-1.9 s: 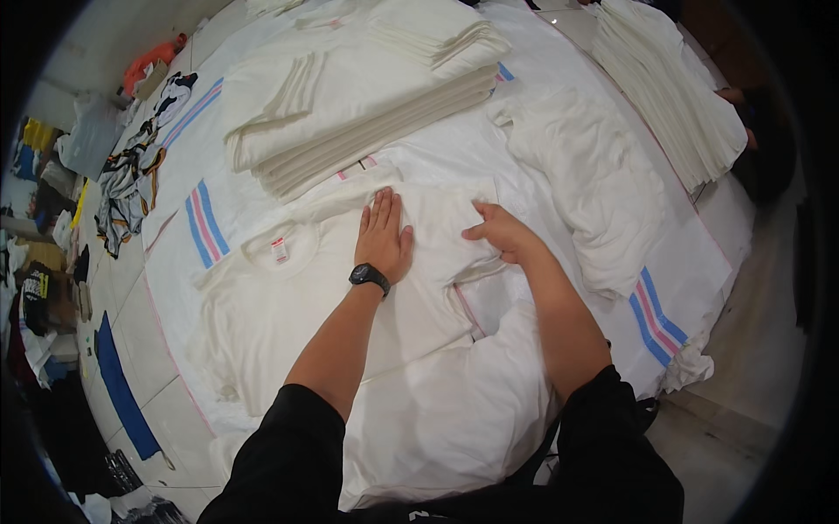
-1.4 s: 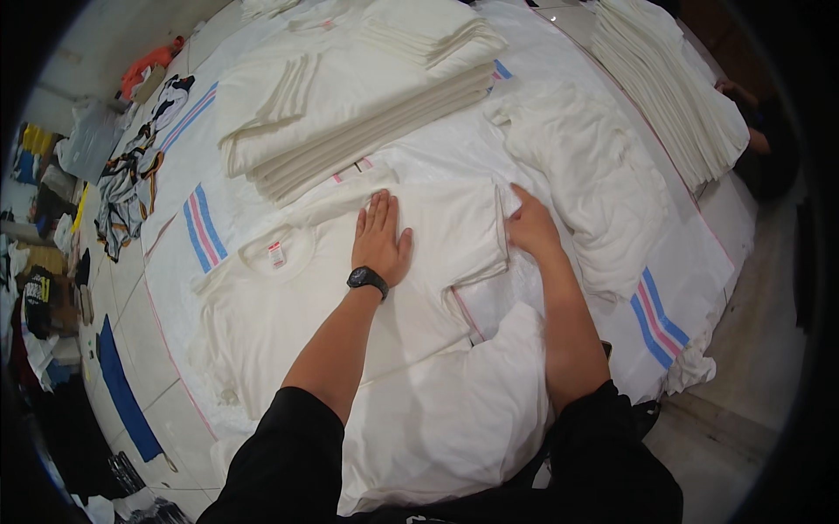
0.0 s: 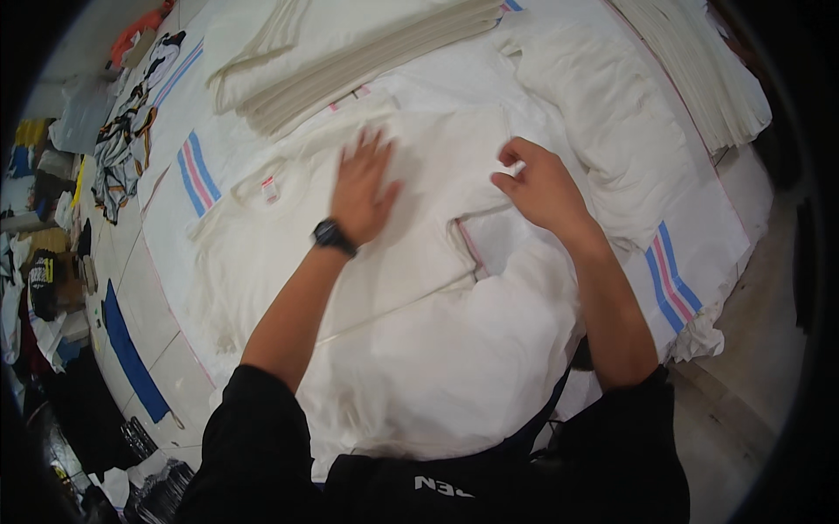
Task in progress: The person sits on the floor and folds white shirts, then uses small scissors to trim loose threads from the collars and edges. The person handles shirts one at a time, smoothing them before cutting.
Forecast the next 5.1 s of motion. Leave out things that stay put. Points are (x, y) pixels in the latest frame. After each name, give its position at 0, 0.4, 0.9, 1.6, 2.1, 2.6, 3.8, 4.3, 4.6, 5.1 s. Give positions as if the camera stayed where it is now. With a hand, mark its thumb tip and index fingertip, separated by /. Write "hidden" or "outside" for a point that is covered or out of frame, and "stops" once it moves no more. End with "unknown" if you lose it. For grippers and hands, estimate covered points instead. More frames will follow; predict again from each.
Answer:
white T-shirt: (334, 229) (340, 240) (336, 242) (362, 238) (361, 239) (362, 248) (316, 254) (303, 257) (305, 261) (307, 273)
left hand: (394, 184)/(388, 139) (304, 324)/(285, 287) (299, 349)/(281, 315) (350, 341)/(355, 313) (343, 345)/(349, 315) (280, 219)/(257, 197) (201, 305)/(211, 307) (221, 313)/(206, 292) (219, 317)/(200, 316) (222, 291)/(192, 286)
right hand: (497, 177)/(505, 162) (450, 259)/(445, 263) (354, 322)/(349, 316) (254, 255)/(237, 222) (320, 239)/(301, 211) (337, 164)/(334, 128) (244, 239)/(234, 221) (240, 246)/(228, 216) (242, 246)/(231, 214) (238, 265)/(241, 244)

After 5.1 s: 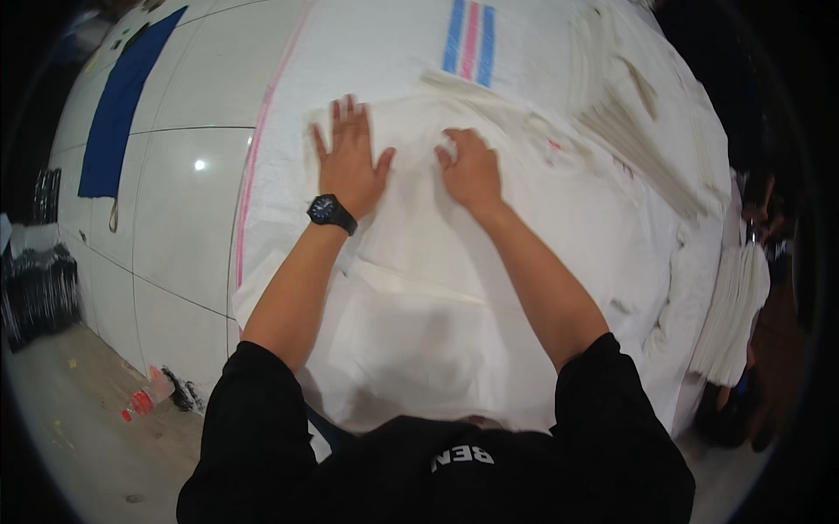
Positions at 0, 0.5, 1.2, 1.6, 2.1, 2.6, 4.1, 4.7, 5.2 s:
white T-shirt: (498, 229) (528, 227) (530, 239) (530, 239) hidden hidden hidden hidden hidden
white T-shirt: (426, 360) (426, 360) (454, 350) (491, 342) (506, 214) (492, 231) (523, 223) (544, 232) (528, 226)
left hand: (385, 149)/(359, 107) (408, 254)/(427, 216) (321, 418)/(334, 416) (297, 364)/(312, 362) (431, 83)/(434, 78) (496, 150)/(503, 122) (604, 236)/(613, 205) stops
right hand: (436, 150)/(445, 135) (590, 324)/(595, 322) (559, 450)/(565, 439) (652, 396)/(663, 385) (639, 203)/(637, 194) (566, 190)/(576, 171) (630, 275)/(640, 252) (638, 273)/(671, 263) (613, 251)/(640, 248)

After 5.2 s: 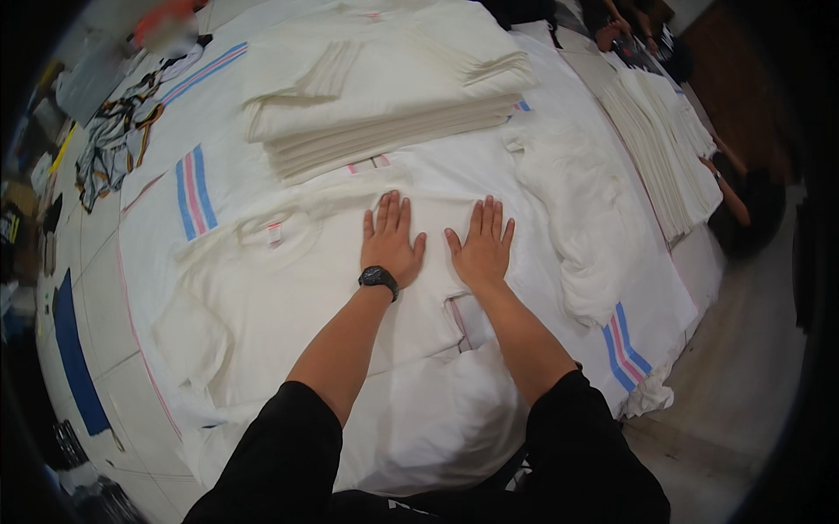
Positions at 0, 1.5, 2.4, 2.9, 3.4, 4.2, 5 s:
white T-shirt: (328, 295) (293, 312) (303, 310) (311, 293) (318, 290) (318, 290) hidden
white T-shirt: (419, 426) (419, 426) (419, 426) (419, 426) (419, 426) (381, 400) (341, 284)
left hand: (422, 235)/(404, 199) (178, 327)/(192, 326) (198, 314)/(173, 294) (233, 329)/(203, 301) (250, 402)/(242, 376) (275, 514)/(276, 506) (185, 268)/(187, 266)
right hand: (448, 233)/(478, 201) (233, 281)/(226, 260) (228, 287)/(221, 250) (267, 391)/(265, 379) (482, 331)/(491, 313) (518, 441)/(508, 439) (398, 185)/(393, 179)

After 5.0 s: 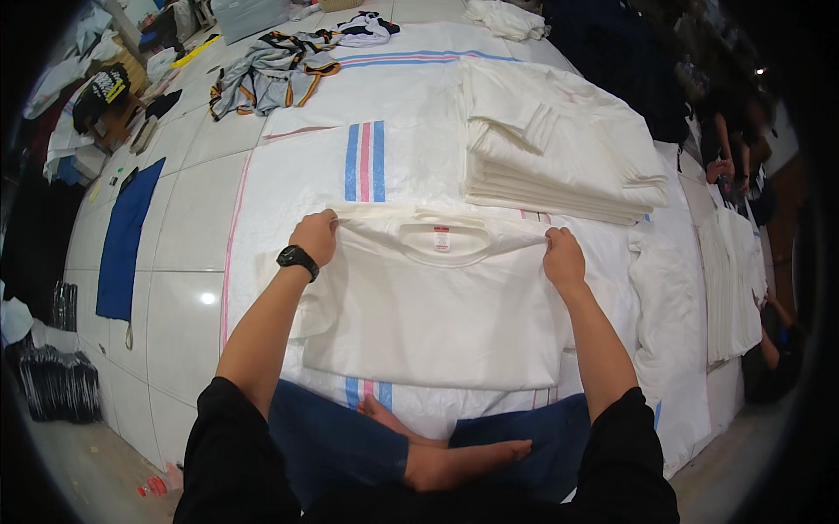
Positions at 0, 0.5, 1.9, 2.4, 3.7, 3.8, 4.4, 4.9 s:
white T-shirt: (435, 304) (438, 321) (417, 309) (422, 309) (432, 310) (434, 307) (427, 311) (436, 306)
left hand: (332, 222)/(332, 222) (414, 251)/(407, 218) (536, 288)/(544, 265) (540, 289)/(548, 258) (404, 310)/(406, 277) (371, 310)/(367, 276) (280, 271)/(277, 266) (278, 272)/(281, 274)
right hand: (551, 243)/(548, 236) (481, 260)/(483, 234) (592, 296)/(599, 295) (579, 324)/(591, 288) (593, 310)/(594, 305) (595, 309)/(598, 304) (497, 309)/(510, 282) (370, 261)/(370, 245)

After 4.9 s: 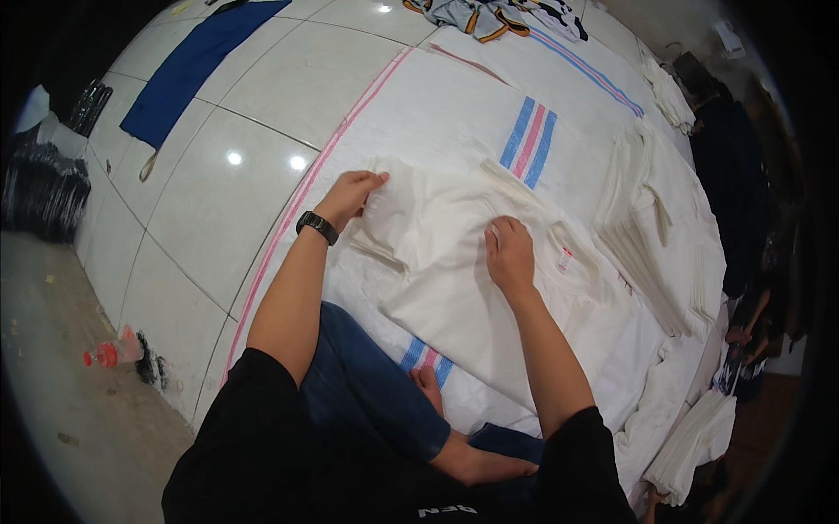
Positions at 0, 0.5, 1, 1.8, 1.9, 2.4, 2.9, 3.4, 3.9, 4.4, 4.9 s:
white T-shirt: (498, 301) (501, 305) (494, 298) (494, 298) (494, 298) (497, 301) (557, 360) (715, 262) (673, 236) stops
left hand: (388, 188)/(384, 191) (379, 211)/(365, 164) (396, 212)/(368, 174) (463, 190)/(474, 177) (479, 215)/(491, 201) (416, 249)/(396, 223) (504, 248)/(511, 226) (726, 143)/(714, 138) (640, 187)/(627, 145) (611, 180)/(590, 147) (429, 238)/(429, 196)
right hand: (487, 235)/(495, 220) (470, 217)/(495, 191) (469, 218)/(491, 191) (604, 371)/(612, 368) (597, 368)/(604, 368) (561, 363)/(571, 366) (636, 392)/(643, 379) (768, 330)/(765, 323) (707, 306)/(706, 322) (703, 324)/(702, 335) (599, 454)/(612, 458)

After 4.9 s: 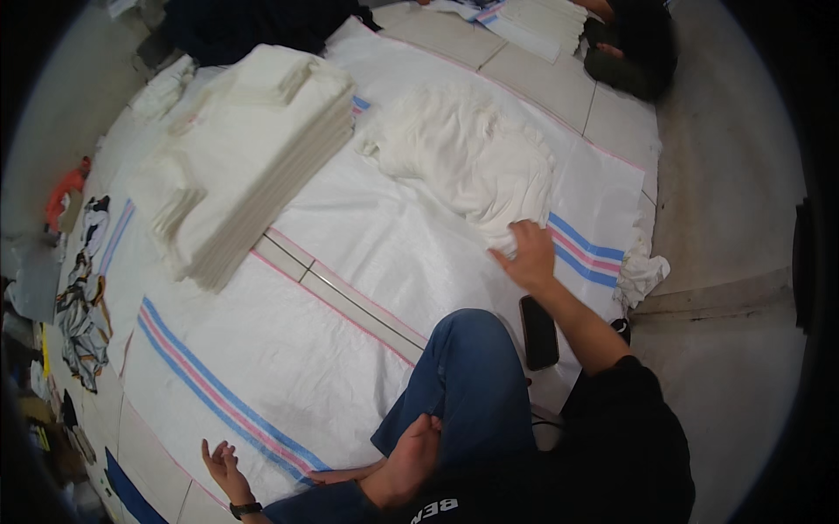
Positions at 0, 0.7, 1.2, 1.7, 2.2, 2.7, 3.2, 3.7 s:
bundle of unfolded white shirts: (465, 157) (505, 56) (364, 274) outside outside (148, 490) (364, 513) (374, 472)
left hand: (223, 446)/(200, 436) (287, 414)/(235, 390) (215, 515)/(190, 511) unknown

